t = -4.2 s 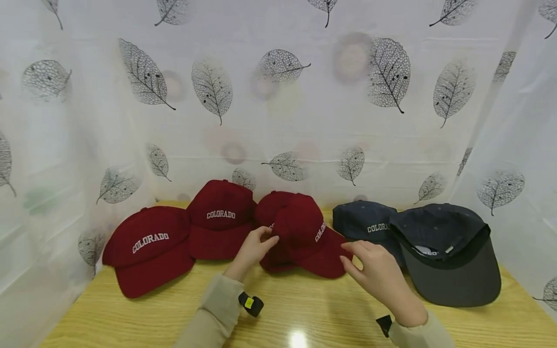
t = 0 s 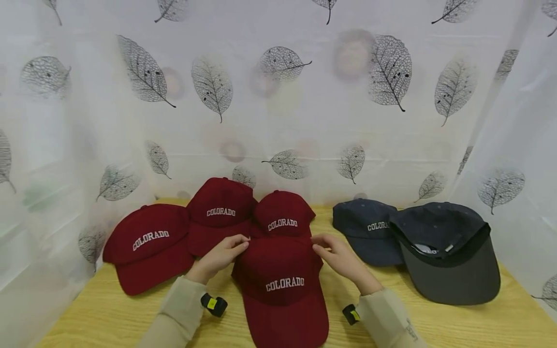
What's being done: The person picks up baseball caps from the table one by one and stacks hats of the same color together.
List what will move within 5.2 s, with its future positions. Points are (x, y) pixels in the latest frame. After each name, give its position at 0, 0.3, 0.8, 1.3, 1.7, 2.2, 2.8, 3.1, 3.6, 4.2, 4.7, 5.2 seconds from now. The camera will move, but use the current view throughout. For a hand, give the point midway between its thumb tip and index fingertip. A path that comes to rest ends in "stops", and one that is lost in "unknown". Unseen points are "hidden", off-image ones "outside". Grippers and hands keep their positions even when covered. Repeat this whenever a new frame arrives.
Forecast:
red Colorado baseball cap: (283, 285) (284, 287) (277, 293) (282, 295) (278, 295) (280, 299) (281, 299) (281, 299) (279, 298) (278, 301) (275, 307) (275, 310)
left hand: (249, 246) (250, 249) (250, 248) (251, 248) (252, 249) (260, 251) (259, 253) (258, 254) (257, 254) (255, 257) (254, 262) (252, 267)
right hand: (311, 244) (309, 244) (308, 263) (304, 259) (303, 255) (303, 258) (303, 257) (305, 255) (309, 252) (300, 254) (296, 256) (299, 248)

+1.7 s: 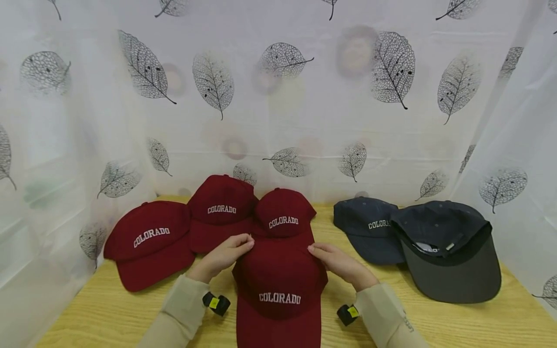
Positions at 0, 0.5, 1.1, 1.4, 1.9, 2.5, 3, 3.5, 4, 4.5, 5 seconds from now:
red Colorado baseball cap: (279, 293) (281, 297) (282, 297) (282, 297) (280, 296) (279, 299) (276, 305) (276, 308) (275, 303) (277, 288) (279, 277)
red Colorado baseball cap: (284, 217) (284, 217) (284, 217) (284, 217) (284, 217) (284, 217) (281, 223) (281, 222) (289, 213) (299, 201) (310, 199)
left hand: (253, 247) (261, 249) (260, 251) (259, 252) (258, 252) (256, 255) (255, 260) (253, 265) (251, 259) (254, 243) (260, 229)
right hand: (304, 253) (304, 256) (304, 255) (306, 253) (310, 250) (301, 252) (297, 254) (300, 247) (316, 224) (337, 216) (362, 217)

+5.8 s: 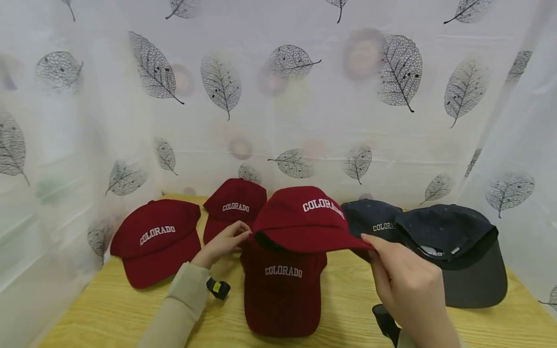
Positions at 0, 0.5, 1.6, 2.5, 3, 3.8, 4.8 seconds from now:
red Colorado baseball cap: (283, 280) (282, 282) (272, 322) hidden hidden hidden hidden
red Colorado baseball cap: (304, 220) (303, 226) (279, 263) (280, 272) (279, 280) (281, 286) (283, 292)
left hand: (249, 234) (250, 238) (247, 242) (246, 243) (246, 243) (255, 237) (260, 240)
right hand: (368, 243) (370, 248) (289, 302) (294, 313) (282, 332) (308, 244) (311, 246)

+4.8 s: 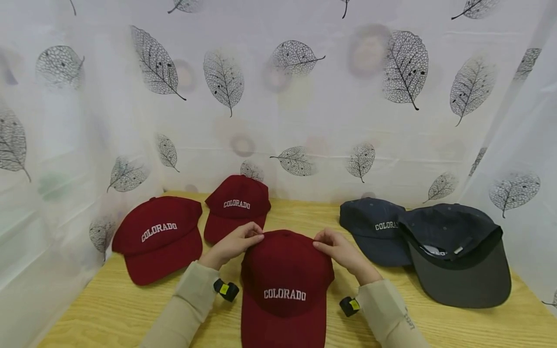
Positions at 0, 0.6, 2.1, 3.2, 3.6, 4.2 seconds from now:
left hand: (262, 238) (259, 239) (259, 242) (247, 250) (255, 238) (272, 252)
right hand: (313, 245) (316, 248) (319, 254) (332, 260) (326, 248) (309, 254)

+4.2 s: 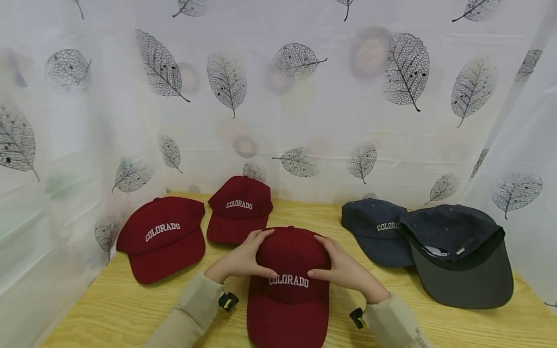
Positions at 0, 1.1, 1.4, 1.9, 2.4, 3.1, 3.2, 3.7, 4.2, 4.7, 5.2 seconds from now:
left hand: (275, 252) (262, 258) (262, 260) (273, 258) (288, 269) (288, 271) (289, 270) (288, 270) (280, 269) (253, 250) (245, 245)
right hand: (311, 254) (326, 268) (323, 276) (323, 263) (300, 268) stops

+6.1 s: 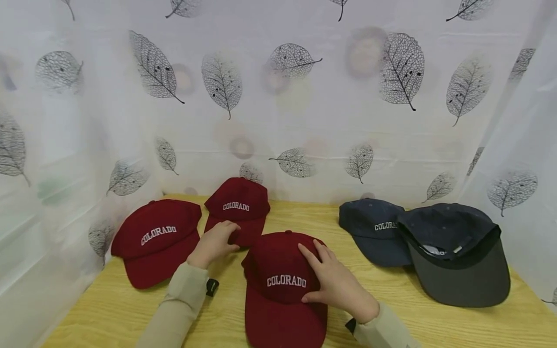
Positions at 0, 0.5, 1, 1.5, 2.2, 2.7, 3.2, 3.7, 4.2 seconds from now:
red Colorado baseball cap: (286, 285) (286, 285) (286, 285) (286, 285) (283, 284) (270, 275) (269, 285) stops
red Colorado baseball cap: (237, 211) (236, 211) (237, 210) (237, 208) (245, 203) (251, 187) (260, 213) (270, 229) (277, 243)
left hand: (239, 239) (236, 240) (234, 238) (237, 231) (229, 206) (221, 202) (219, 230) (250, 240) (271, 265)
right hand: (300, 272) (299, 272) (300, 272) (299, 273) (294, 273) (283, 261) (303, 237) (322, 228) (325, 226)

